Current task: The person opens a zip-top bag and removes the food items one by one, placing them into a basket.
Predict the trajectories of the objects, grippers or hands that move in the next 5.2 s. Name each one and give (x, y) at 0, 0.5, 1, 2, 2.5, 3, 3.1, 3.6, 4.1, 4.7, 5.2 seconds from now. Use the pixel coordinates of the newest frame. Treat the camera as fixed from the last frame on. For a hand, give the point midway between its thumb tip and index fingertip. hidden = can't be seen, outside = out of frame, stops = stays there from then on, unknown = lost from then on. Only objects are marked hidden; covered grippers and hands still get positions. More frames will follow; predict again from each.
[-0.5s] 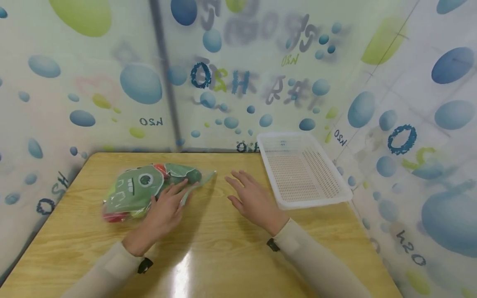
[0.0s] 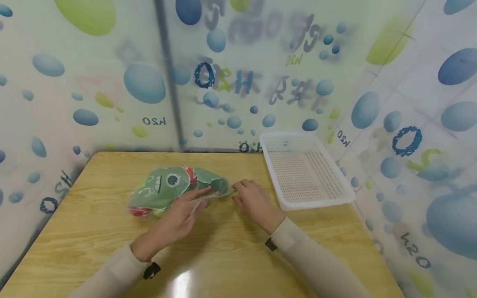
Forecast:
clear zip-top bag with green cartoon print: (178, 189) (181, 190) (179, 189) (206, 179) (200, 176) (197, 176) stops
left hand: (208, 197) (209, 199) (208, 208) (214, 202) (205, 199) (209, 201) (207, 201) (211, 199) (227, 200) (225, 201) (215, 200)
right hand: (229, 192) (231, 197) (226, 197) (239, 198) (225, 201) (221, 202) (224, 203) (228, 199) (227, 192) (227, 193) (226, 201)

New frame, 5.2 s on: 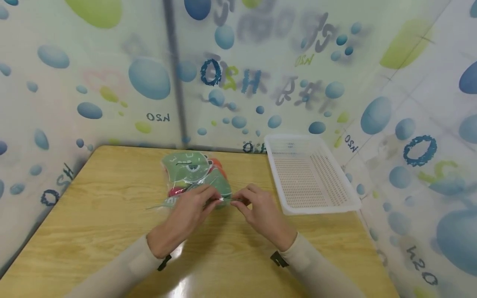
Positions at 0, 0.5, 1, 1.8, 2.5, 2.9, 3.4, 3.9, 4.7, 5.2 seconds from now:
clear zip-top bag with green cartoon print: (196, 176) (198, 176) (201, 179) (201, 179) stops
left hand: (217, 202) (202, 200) (180, 198) (161, 199) (180, 206) (197, 209) (206, 208) (205, 190) (208, 204) (205, 198)
right hand: (228, 203) (235, 199) (244, 195) (247, 192) (245, 195) (244, 198) (242, 203) (225, 212) (227, 202) (222, 209)

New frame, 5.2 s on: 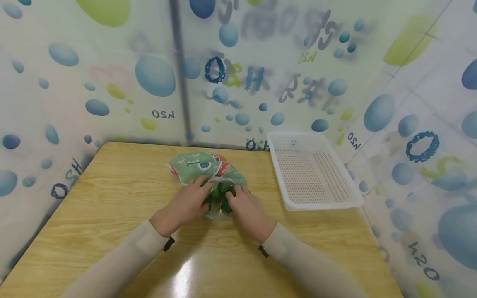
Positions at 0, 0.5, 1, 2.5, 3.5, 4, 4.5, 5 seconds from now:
clear zip-top bag with green cartoon print: (208, 176) (206, 177) (204, 177) (199, 179) stops
dark green avocado: (227, 204) (222, 205) (222, 199) (293, 147) (288, 152) (290, 153) stops
left hand: (208, 193) (204, 191) (200, 191) (203, 192) (198, 177) (199, 178) (199, 181) (198, 185)
right hand: (225, 205) (217, 206) (216, 201) (288, 150) (282, 153) (260, 160) (225, 193) (209, 205)

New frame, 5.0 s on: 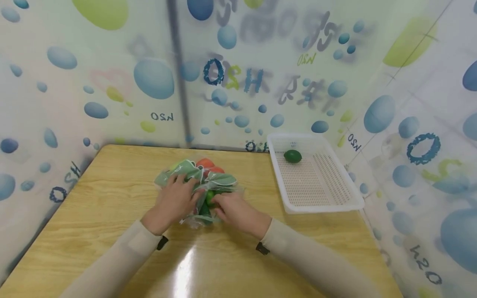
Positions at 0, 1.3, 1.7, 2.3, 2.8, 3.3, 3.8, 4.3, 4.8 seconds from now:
green cucumber: (205, 209) (208, 201) (208, 199) (211, 200) (213, 199) (218, 195) (225, 181) (264, 154) (289, 153)
left hand: (196, 188) (194, 190) (195, 190) (196, 190) (194, 189) (192, 188) (191, 187) (187, 187) (185, 188)
right hand: (208, 208) (212, 207) (215, 203) (219, 204) (222, 199) (227, 194) (241, 178) (273, 161) (298, 165)

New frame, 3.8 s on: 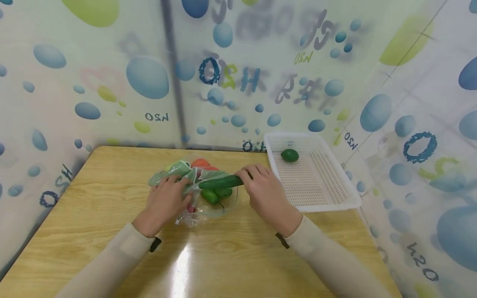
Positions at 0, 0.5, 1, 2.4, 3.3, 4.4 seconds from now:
green cucumber: (223, 182) (262, 154) (286, 153) (289, 174) stops
right hand: (239, 179) (271, 161) (295, 164) (288, 166) (253, 176) (211, 196)

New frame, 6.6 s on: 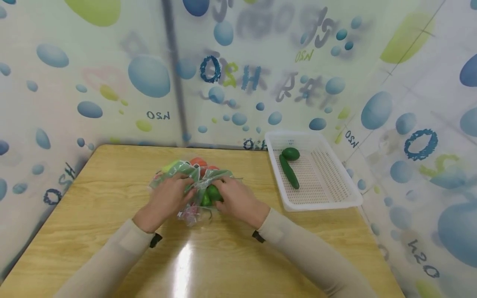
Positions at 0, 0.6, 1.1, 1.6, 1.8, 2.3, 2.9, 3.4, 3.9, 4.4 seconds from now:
dark green avocado: (214, 193) (217, 190) (223, 183) (240, 171) (250, 166) (275, 156) (292, 152) (300, 155) (303, 160) (305, 176)
right hand: (210, 192) (213, 189) (218, 184) (233, 172) (242, 165) (267, 155) (287, 154) (297, 157) (302, 161) (299, 158)

